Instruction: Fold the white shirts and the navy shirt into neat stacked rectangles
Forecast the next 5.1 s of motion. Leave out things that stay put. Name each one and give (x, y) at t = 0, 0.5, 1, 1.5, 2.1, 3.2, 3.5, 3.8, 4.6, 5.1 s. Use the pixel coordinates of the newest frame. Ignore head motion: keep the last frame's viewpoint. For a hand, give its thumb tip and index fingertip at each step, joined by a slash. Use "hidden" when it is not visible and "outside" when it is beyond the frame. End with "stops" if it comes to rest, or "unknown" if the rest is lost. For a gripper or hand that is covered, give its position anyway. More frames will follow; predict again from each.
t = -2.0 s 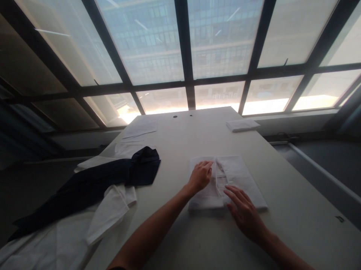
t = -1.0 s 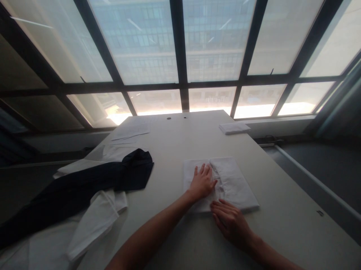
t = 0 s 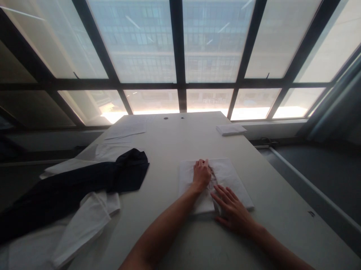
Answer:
white shirt: (213, 186) (213, 185) (212, 185) (214, 185) (213, 184) (196, 186) (197, 186) (195, 188) (193, 188) (195, 177)
left hand: (208, 166)/(209, 160) (213, 168)/(212, 161) (218, 173)/(214, 163) (222, 184)/(214, 170) (213, 176)/(209, 165) (184, 169)/(190, 173) (186, 173)/(190, 174) (182, 177)/(182, 163) (188, 162)/(189, 161) (185, 169)/(186, 159)
right hand: (218, 214)/(211, 194) (219, 203)/(210, 188) (231, 190)/(224, 182) (239, 180)/(239, 178) (232, 178)/(223, 167) (186, 194)/(179, 183) (199, 162)/(199, 156) (190, 168)/(191, 160) (185, 223)/(174, 210) (201, 167)/(198, 166)

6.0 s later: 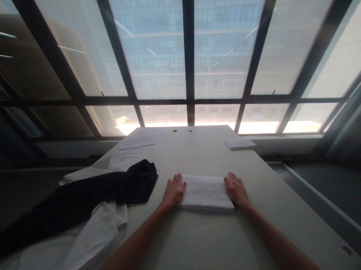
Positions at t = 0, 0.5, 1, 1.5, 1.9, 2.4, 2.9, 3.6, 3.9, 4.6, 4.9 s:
white shirt: (205, 193) (207, 192) (208, 192) (211, 188) (211, 188) (210, 189) (208, 188) (225, 169) (232, 146) (232, 144) (236, 142)
folded white shirt: (240, 144) (240, 144) (240, 144) (239, 142) (237, 143) (231, 147) (232, 147) (232, 147) (232, 149) (232, 154) (235, 151)
left hand: (184, 183)/(181, 176) (184, 190)/(184, 179) (193, 210)/(193, 188) (195, 210)/(196, 186) (195, 209)/(196, 185) (196, 207)/(195, 184) (185, 197)/(184, 185) (208, 170)/(206, 162) (219, 147)/(217, 143) unknown
right hand: (225, 179)/(227, 174) (228, 184)/(226, 177) (230, 169)/(231, 163) (229, 150)/(232, 146) (224, 153)/(227, 149) (220, 156)/(220, 151) (232, 197)/(228, 190) (244, 172)/(242, 165) (247, 148)/(248, 143) (251, 150)/(248, 150) (246, 149)/(246, 148)

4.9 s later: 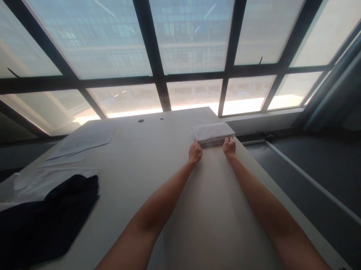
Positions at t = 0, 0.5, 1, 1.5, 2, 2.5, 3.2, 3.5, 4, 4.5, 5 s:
navy shirt: (25, 232) (25, 232) (25, 232) (25, 232) (25, 232) outside (16, 236) (13, 240) (18, 241) (66, 216) (92, 203)
left hand: (197, 144)/(197, 139) (198, 154)/(195, 146) (170, 175)/(169, 165) (143, 188)/(144, 177) (139, 204)/(143, 189) (87, 230)/(79, 217) (113, 226)/(123, 215) (125, 232)/(136, 221) (88, 257)/(98, 253) (94, 256)/(105, 251) outside/(112, 262)
right hand: (227, 138)/(227, 136) (215, 150)/(219, 143) (190, 168)/(196, 159) (146, 196)/(149, 183) (147, 199)/(148, 186) (147, 199)/(148, 187) (147, 195)/(147, 186) (141, 198)/(139, 189) (109, 243)/(104, 235) (160, 183)/(158, 182) (158, 192)/(149, 182)

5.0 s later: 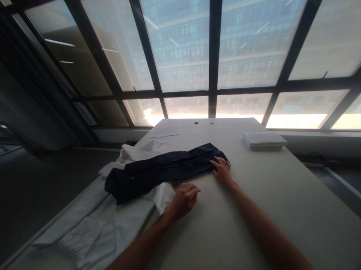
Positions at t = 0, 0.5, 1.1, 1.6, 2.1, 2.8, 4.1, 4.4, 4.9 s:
navy shirt: (166, 168) (169, 167) (178, 164) (196, 158) (196, 160) (202, 164) (219, 183) (218, 176) (218, 179)
left hand: (195, 192)/(201, 191) (178, 183)/(181, 176) (171, 184)/(174, 172) (170, 183)/(171, 171) (171, 181)/(173, 173) (191, 198)/(194, 190) (202, 202)/(207, 194) (197, 202)/(203, 197) (196, 205)/(203, 198)
right hand: (217, 170)/(211, 161) (203, 175)/(196, 167) (207, 171)/(203, 174) (225, 160)/(223, 160) (215, 168)/(213, 162) (221, 166)/(218, 161) (238, 189)/(228, 180) (238, 191)/(229, 180) (238, 192)/(232, 181)

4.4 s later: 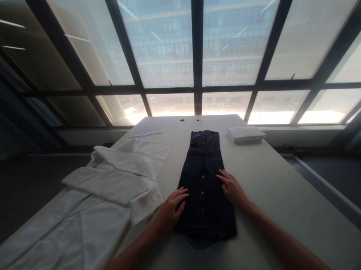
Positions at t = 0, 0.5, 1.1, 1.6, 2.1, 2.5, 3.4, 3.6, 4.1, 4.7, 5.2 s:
navy shirt: (204, 173) (205, 177) (204, 175) (206, 176) (206, 176) (207, 175) (209, 176) (210, 177) (211, 167) (211, 169) (208, 170)
left hand: (184, 202)/(190, 196) (183, 205)/(191, 197) (182, 205)/(190, 198) (186, 201)/(193, 195) (192, 201)/(196, 188) (191, 201)/(194, 190) (203, 208)/(202, 190) (205, 208)/(203, 190) (209, 194)/(205, 177) (192, 182)/(199, 169) (181, 180)/(182, 179)
right hand: (225, 185)/(216, 175) (225, 186)/(218, 176) (223, 183)/(219, 175) (223, 185)/(220, 175) (223, 176)/(222, 169) (223, 175)/(222, 168) (219, 185)/(215, 174) (221, 183)/(216, 173) (223, 171)/(219, 164) (220, 181)/(213, 172) (219, 181)/(214, 176)

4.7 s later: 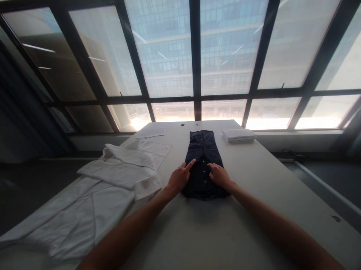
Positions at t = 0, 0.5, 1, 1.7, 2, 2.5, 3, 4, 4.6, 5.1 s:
navy shirt: (204, 161) (202, 163) (203, 163) (204, 167) stops
left hand: (187, 171)/(194, 161) (178, 170)/(178, 170) (191, 173)/(192, 165) (193, 183)/(193, 172) (189, 157)/(191, 153) (183, 144)/(186, 142) (187, 146)/(185, 143) (186, 155)/(184, 150) (173, 163)/(179, 159) (146, 174)/(151, 165)
right hand: (212, 172)/(207, 165) (212, 172)/(207, 169) (237, 167)/(233, 165) (217, 164)/(217, 156) (217, 167)/(218, 160) (217, 167)/(217, 160) (217, 167)/(217, 160) (219, 169)/(219, 161) (226, 163)/(224, 157) (248, 160)/(246, 154)

